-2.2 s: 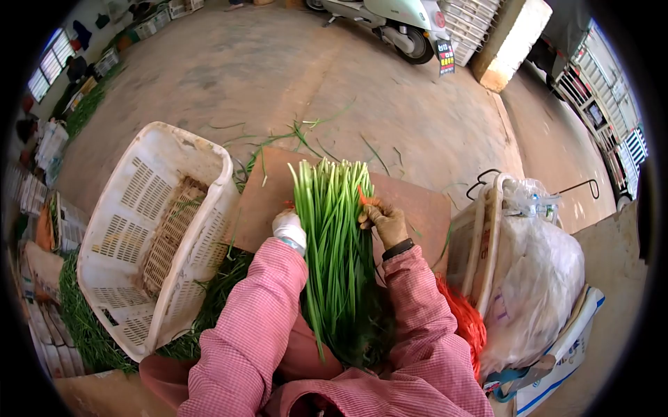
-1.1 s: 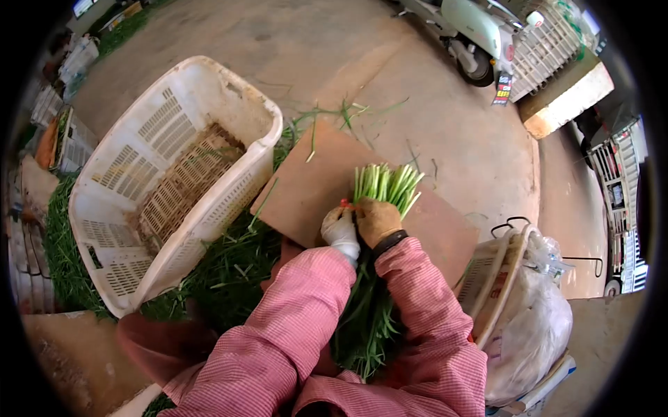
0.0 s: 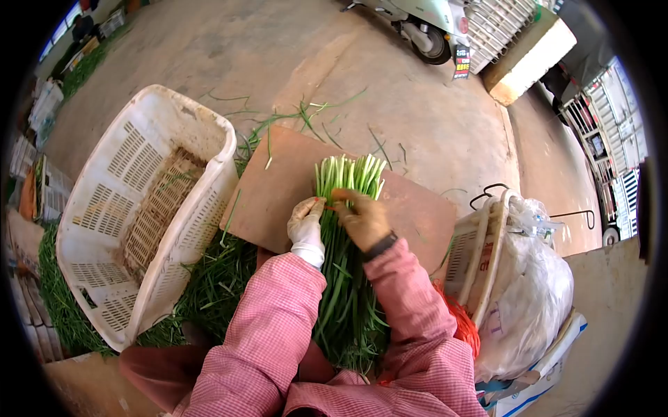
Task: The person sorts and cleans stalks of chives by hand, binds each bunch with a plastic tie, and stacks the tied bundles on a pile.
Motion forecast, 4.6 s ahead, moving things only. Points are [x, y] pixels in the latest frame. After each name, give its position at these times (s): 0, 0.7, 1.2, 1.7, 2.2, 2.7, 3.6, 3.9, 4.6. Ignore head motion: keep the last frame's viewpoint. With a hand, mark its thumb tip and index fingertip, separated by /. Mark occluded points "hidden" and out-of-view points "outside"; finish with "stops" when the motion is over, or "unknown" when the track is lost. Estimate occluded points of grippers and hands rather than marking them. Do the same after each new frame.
bunch of green chives: [347, 255] [346, 253] [339, 255] [332, 245] [332, 246] [335, 251] [337, 260] [342, 257] [364, 272]
red plastic tie: [332, 202] [356, 207] [350, 226] [341, 219] [341, 219] [341, 219] [340, 219] [352, 218] [358, 231]
left hand: [319, 201]/[315, 195] [339, 205]/[339, 202] [347, 229]/[343, 224] [325, 211]/[321, 211] [352, 216]/[346, 216] [284, 166]/[276, 168] [261, 163]/[221, 131] [337, 180]/[293, 172] [354, 233]/[353, 227]
right hand: [340, 204]/[338, 192] [376, 183]/[375, 191] [363, 215]/[334, 218] [322, 237]/[354, 215] [338, 237]/[365, 209] [368, 220]/[366, 216] [363, 218]/[357, 219] [364, 222]/[357, 221] [379, 218]/[376, 222]

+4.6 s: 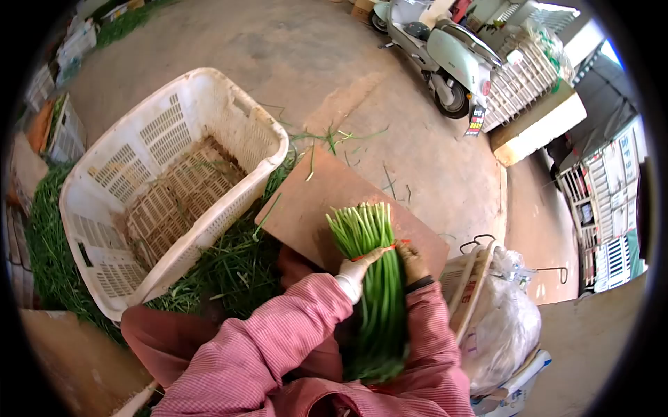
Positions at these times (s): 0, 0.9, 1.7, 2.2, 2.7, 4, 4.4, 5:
bunch of green chives: [378, 284] [414, 268] [363, 230] [364, 238] [363, 237] [377, 236] [376, 238] [372, 240]
red plastic tie: [378, 250] [378, 260] [326, 232] [325, 243] [327, 243] [334, 234] [329, 223] [328, 236]
left hand: [379, 250]/[377, 246] [389, 256]/[407, 260] [326, 248]/[331, 181] [308, 229]/[307, 222] [294, 242]/[297, 218] [322, 265]/[318, 227] [318, 251]/[317, 236] [326, 267]/[321, 233]
right hand: [397, 243]/[393, 246] [378, 242]/[387, 241] [327, 259]/[327, 248] [330, 269]/[326, 264] [336, 270]/[330, 265] [360, 198]/[348, 200] [354, 213]/[341, 221] [381, 224]/[385, 216]

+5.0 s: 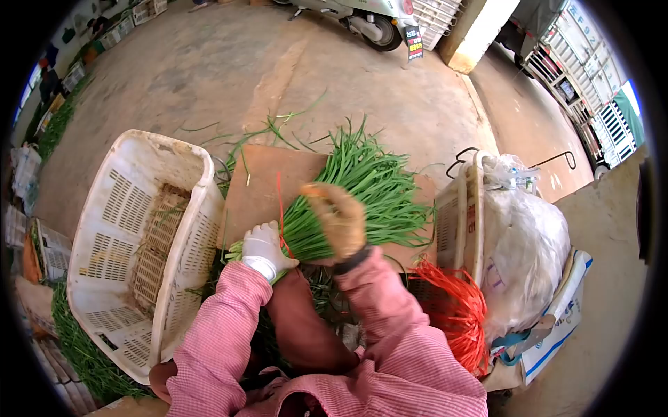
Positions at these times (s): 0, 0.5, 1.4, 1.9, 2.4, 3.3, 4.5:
bunch of green chives: [329, 214] [322, 216] [322, 217] [326, 217] [317, 218] [338, 215] [233, 356]
red plastic tie: [282, 229] [285, 235] [287, 237] [287, 236] [287, 236] [281, 230] [190, 401]
left hand: [293, 261]/[273, 230] [295, 266]/[271, 226] [295, 267]/[271, 227] [294, 266]/[271, 227] [295, 267]/[271, 228] [292, 263]/[270, 225] outside/[189, 379]
right hand: [310, 198]/[309, 188] [349, 219]/[345, 214] [343, 225]/[342, 221] [329, 320]/[326, 323] [327, 208]/[327, 208] [301, 320]/[301, 330] [340, 289]/[333, 278]

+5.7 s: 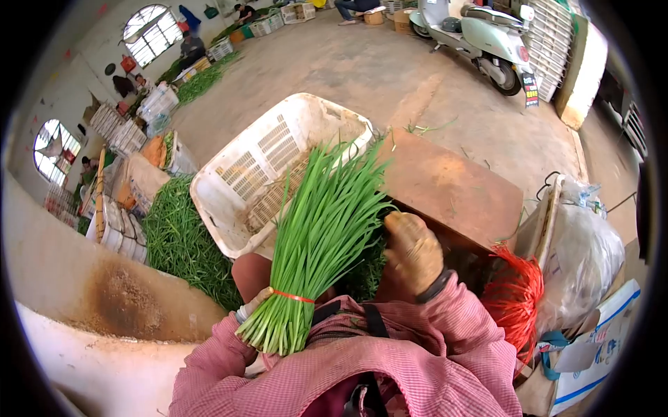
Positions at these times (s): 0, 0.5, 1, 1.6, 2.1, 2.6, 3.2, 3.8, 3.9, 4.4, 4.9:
bunch of green chives: hidden [311, 251] [292, 231] [282, 249] [243, 242] [147, 273] [262, 313] [260, 319] [253, 324] [249, 335] [238, 332]
red plastic tie: hidden hidden [265, 206] [252, 215] [219, 219] [146, 270] [258, 307] [260, 307] [255, 312] [232, 319] [220, 290]
right hand: [391, 252]/[389, 219] [309, 287]/[282, 268] [276, 200]/[281, 177] [310, 252]/[305, 258] [287, 305]/[266, 260] [164, 233]/[160, 187] [287, 228]/[279, 234] [303, 274]/[302, 280] [338, 237]/[337, 233] [250, 323]/[245, 315] [216, 303]/[219, 312]

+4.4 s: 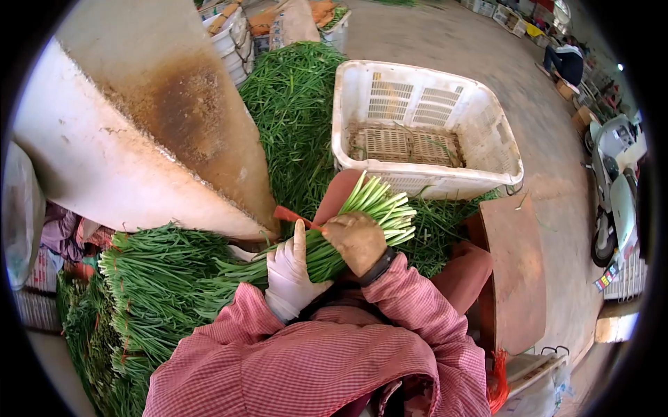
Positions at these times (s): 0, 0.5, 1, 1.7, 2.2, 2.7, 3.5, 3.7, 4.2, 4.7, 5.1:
bunch of green chives: [313, 253] [303, 240] [306, 237] [268, 264] [272, 276] [269, 277] [269, 277] [268, 276] [268, 277] [268, 277] [273, 277]
red plastic tie: [311, 224] [324, 186] [306, 223] [355, 292] [341, 286] stops
left hand: [327, 282]/[296, 221] [340, 242]/[323, 205] [335, 220]/[321, 205] [343, 243]/[331, 223] [177, 274]/[174, 266] [212, 276]/[215, 266] [183, 267]/[176, 244] [200, 274]/[204, 258] [192, 265]/[191, 252] [205, 272]/[208, 264] [195, 256]/[195, 255]
right hand: [326, 244]/[328, 231] [322, 201]/[314, 211] [320, 235]/[320, 245] [318, 229]/[312, 216] [319, 228]/[319, 220] [321, 229]/[319, 220] stops

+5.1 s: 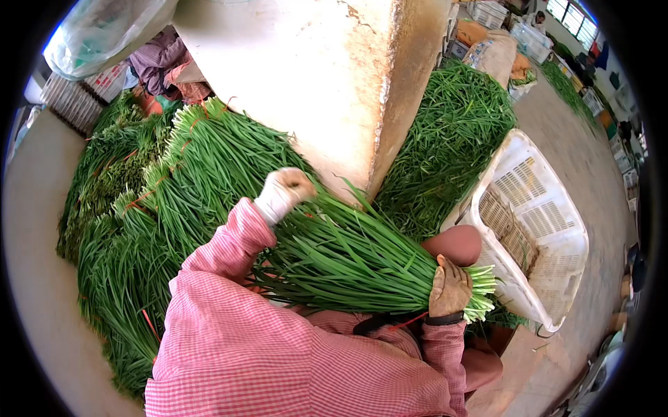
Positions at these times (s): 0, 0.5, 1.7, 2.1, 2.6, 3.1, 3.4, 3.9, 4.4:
bunch of green chives: [365, 266] [374, 266] [363, 260] [365, 261] [400, 261] [483, 215] [484, 267] [497, 301] [502, 299]
red plastic tie: [415, 318] [412, 319] [415, 314] [415, 314] [441, 252] [530, 163] [528, 229] [521, 278] [523, 277]
left hand: [312, 193]/[313, 192] [345, 232]/[355, 224] [292, 309]/[283, 295] [264, 215]/[255, 185] [391, 263]/[405, 236] [458, 262]/[467, 242] [460, 181]/[477, 192] [488, 305]/[498, 283] [492, 301]/[498, 282]
right hand: [440, 269]/[443, 258] [441, 269]/[443, 258] [445, 260]/[442, 254] [446, 260]/[443, 252] [517, 301]/[519, 289] [568, 262]/[556, 223] [548, 252]/[524, 224] [602, 254]/[591, 239] [603, 267]/[609, 260]

